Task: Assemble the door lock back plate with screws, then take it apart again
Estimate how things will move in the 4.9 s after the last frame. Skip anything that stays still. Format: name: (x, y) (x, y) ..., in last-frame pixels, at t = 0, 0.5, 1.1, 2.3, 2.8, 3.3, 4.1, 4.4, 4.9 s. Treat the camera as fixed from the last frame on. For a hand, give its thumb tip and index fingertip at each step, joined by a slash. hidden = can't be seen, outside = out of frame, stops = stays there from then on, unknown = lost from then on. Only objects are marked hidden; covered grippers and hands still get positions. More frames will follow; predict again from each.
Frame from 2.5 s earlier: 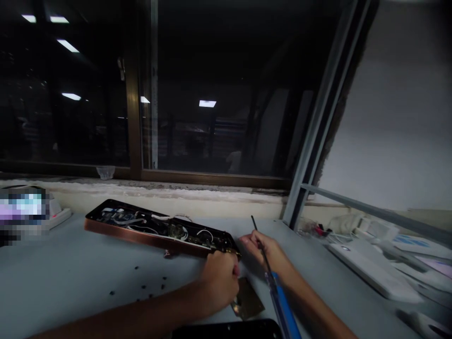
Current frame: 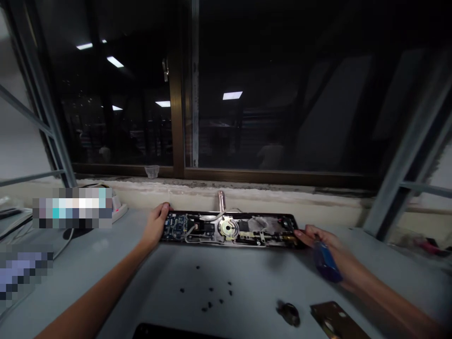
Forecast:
long copper and black door lock body: (229, 230) (233, 237) (238, 239) (237, 240) (240, 241) (235, 238) (238, 242) (242, 243) (241, 241)
blue-handled screwdriver: (323, 256) (321, 262) (314, 267) (299, 268) stops
white sleeved cable: (210, 218) (210, 218) (210, 218) (224, 234) (217, 219) (233, 257) (182, 307) (185, 307) (172, 303)
left hand: (170, 205)/(173, 214) (181, 220)/(183, 218) (189, 222)/(193, 221) (196, 230)/(197, 228) (194, 223)/(196, 228) (180, 198)/(182, 225) (187, 227)/(187, 236) (187, 224)/(182, 231) (187, 227)/(186, 232)
right hand: (296, 228)/(317, 243) (302, 232)/(318, 249) (300, 235)/(317, 251) (289, 240)/(309, 253) stops

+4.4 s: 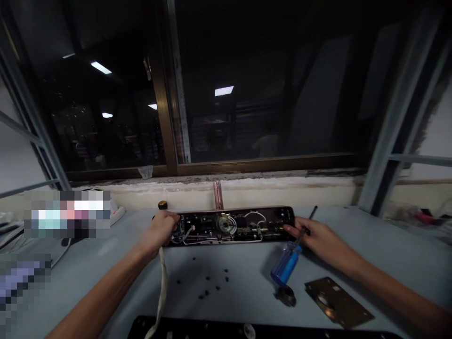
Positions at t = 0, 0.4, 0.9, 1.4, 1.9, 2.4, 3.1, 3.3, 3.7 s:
white sleeved cable: (163, 287) (151, 286) (159, 289) (162, 292) (160, 289) (184, 293) (189, 284) (192, 286) (188, 287)
left hand: (180, 218)/(176, 225) (180, 221)/(180, 226) (179, 220)/(180, 226) (180, 219)/(179, 226) (180, 219)/(175, 224) (189, 229)/(187, 231) (182, 221)/(186, 226) (184, 225)/(187, 228) (185, 225)/(185, 228)

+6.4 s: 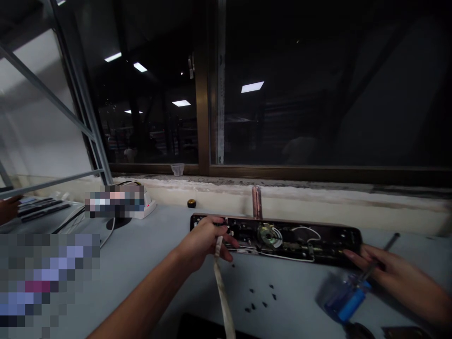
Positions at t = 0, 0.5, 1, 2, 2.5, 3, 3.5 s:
long copper and black door lock body: (270, 239) (268, 230) (267, 237) (270, 239) stops
white sleeved cable: (222, 292) (174, 249) outside hidden hidden hidden hidden
left hand: (226, 229)/(229, 223) (336, 287)/(376, 303) (264, 247)/(268, 253) (232, 232)/(226, 238) (232, 233)/(226, 236) (233, 240)/(226, 245) (238, 240)/(229, 246)

